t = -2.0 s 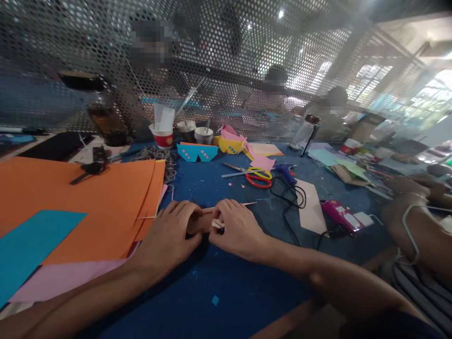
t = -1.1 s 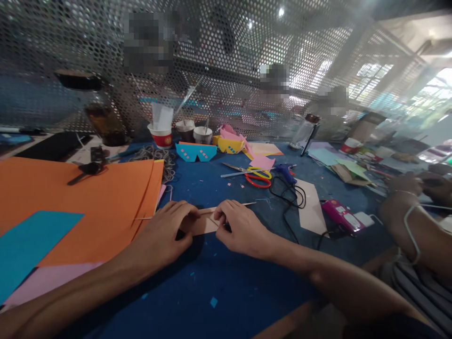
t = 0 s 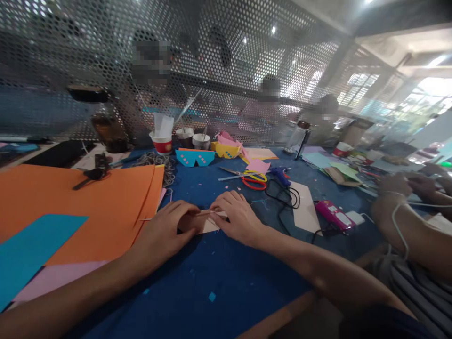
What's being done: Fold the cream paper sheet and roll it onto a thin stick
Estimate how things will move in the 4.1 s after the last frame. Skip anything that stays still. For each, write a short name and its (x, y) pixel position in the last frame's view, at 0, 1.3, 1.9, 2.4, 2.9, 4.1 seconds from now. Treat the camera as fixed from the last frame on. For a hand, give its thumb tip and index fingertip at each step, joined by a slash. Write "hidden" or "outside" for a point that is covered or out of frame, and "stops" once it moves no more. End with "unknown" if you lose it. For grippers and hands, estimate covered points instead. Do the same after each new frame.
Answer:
cream folded paper with a thin stick-like edge: (205, 220) (201, 215) (201, 208) (202, 208) (199, 206) (198, 219)
left hand: (200, 224)/(198, 216) (193, 211)/(195, 208) (200, 208)/(193, 207) (204, 215)/(200, 218) (200, 210)/(196, 215) (195, 213)/(198, 213)
right hand: (211, 214)/(212, 211) (217, 203)/(216, 196) (207, 209)/(213, 211) (206, 210)/(216, 211) (215, 203)/(221, 189) (209, 230)/(210, 228)

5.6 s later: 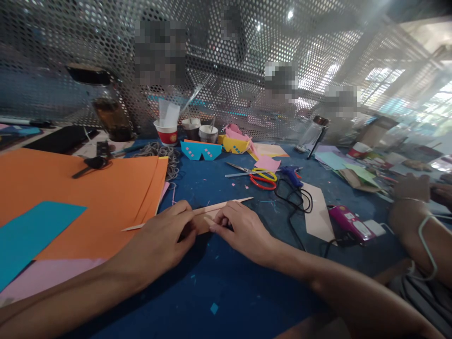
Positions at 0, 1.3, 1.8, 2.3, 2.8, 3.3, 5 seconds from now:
cream folded paper with a thin stick-like edge: (202, 218) (204, 218) (209, 217) (205, 218) (207, 217) (210, 215) (204, 204)
scissors with red and yellow handles: (256, 176) (256, 176) (256, 176) (256, 176) (255, 176) (273, 188) (245, 201)
left hand: (197, 227)/(189, 237) (197, 226)/(192, 235) (196, 225)/(193, 232) (197, 224)/(193, 231) (202, 221)/(201, 212) (206, 221)/(201, 215) (205, 225)/(203, 200)
right hand: (211, 226)/(218, 226) (213, 225)/(218, 225) (224, 216)/(220, 216) (272, 181)/(270, 180) (271, 183)/(267, 175) (281, 193)/(288, 194) (207, 219)/(229, 204)

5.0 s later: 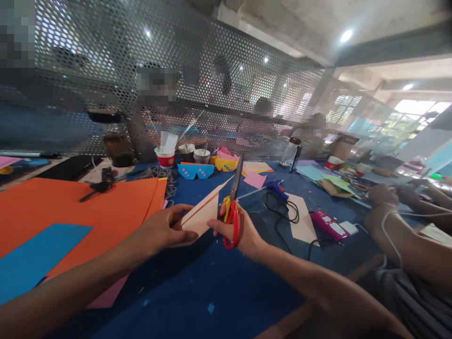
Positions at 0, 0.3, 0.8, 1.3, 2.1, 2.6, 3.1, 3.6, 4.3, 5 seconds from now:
cream folded paper with a thin stick-like edge: (200, 216) (204, 215) (203, 217) (200, 219) (203, 222) (204, 222) (207, 221) (204, 219) (174, 184) (183, 188)
scissors with red and yellow handles: (232, 207) (241, 201) (239, 202) (235, 204) (231, 206) (232, 207) (231, 205) (228, 208) (224, 229) (222, 235)
left hand: (201, 234)/(199, 215) (198, 216)/(194, 222) (198, 219)/(193, 225) (203, 232)/(196, 235) (204, 231)/(196, 241) (204, 222)/(198, 234) (203, 225)/(196, 224) (206, 229)/(189, 224) (173, 198)/(150, 193) (181, 202)/(158, 200)
right hand: (203, 226)/(221, 214) (212, 217)/(228, 211) (211, 217)/(228, 211) (208, 220)/(225, 214) (205, 226)/(224, 215) (208, 223)/(226, 215) (209, 223)/(225, 215) (203, 227)/(221, 216) (207, 245)/(227, 243) (204, 247)/(230, 247)

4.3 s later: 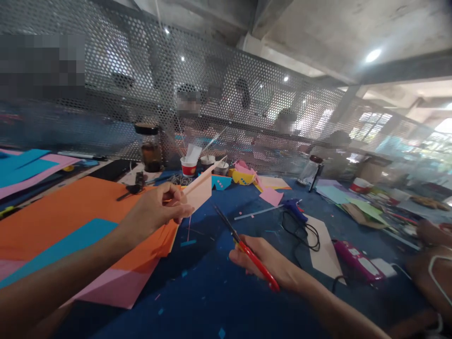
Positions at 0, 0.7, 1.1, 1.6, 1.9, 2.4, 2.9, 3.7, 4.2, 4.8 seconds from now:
cream folded paper with a thin stick-like edge: (197, 194) (205, 199) (205, 201) stops
scissors with red and yellow handles: (244, 248) (242, 254) stops
left hand: (196, 207)/(176, 200) (203, 213)/(183, 208) (204, 212)/(185, 210) (203, 213)/(184, 208) (203, 213)/(184, 210) (203, 216)/(185, 210) (205, 215)/(185, 210) (202, 219)/(183, 209) stops
right hand: (224, 260)/(243, 261) (221, 262)/(245, 267) (218, 263)/(246, 268) stops

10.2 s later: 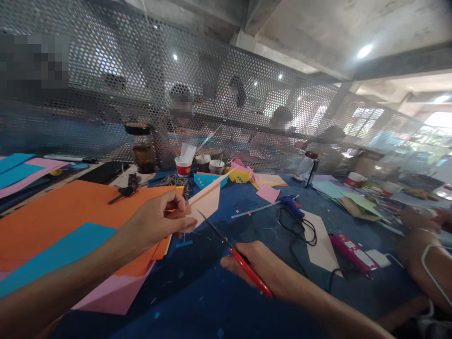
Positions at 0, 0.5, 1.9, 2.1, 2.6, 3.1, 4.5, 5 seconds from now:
scissors with red and yellow handles: (237, 255) (237, 255) (237, 255) (237, 255) (237, 255) (237, 255) (245, 253) (257, 216)
right hand: (220, 264)/(243, 272) (218, 264)/(244, 272) (220, 266)/(243, 273) (221, 263)/(245, 273) (221, 263)/(245, 273) (220, 265)/(244, 274) (228, 274)/(254, 269) (248, 221)/(261, 224)

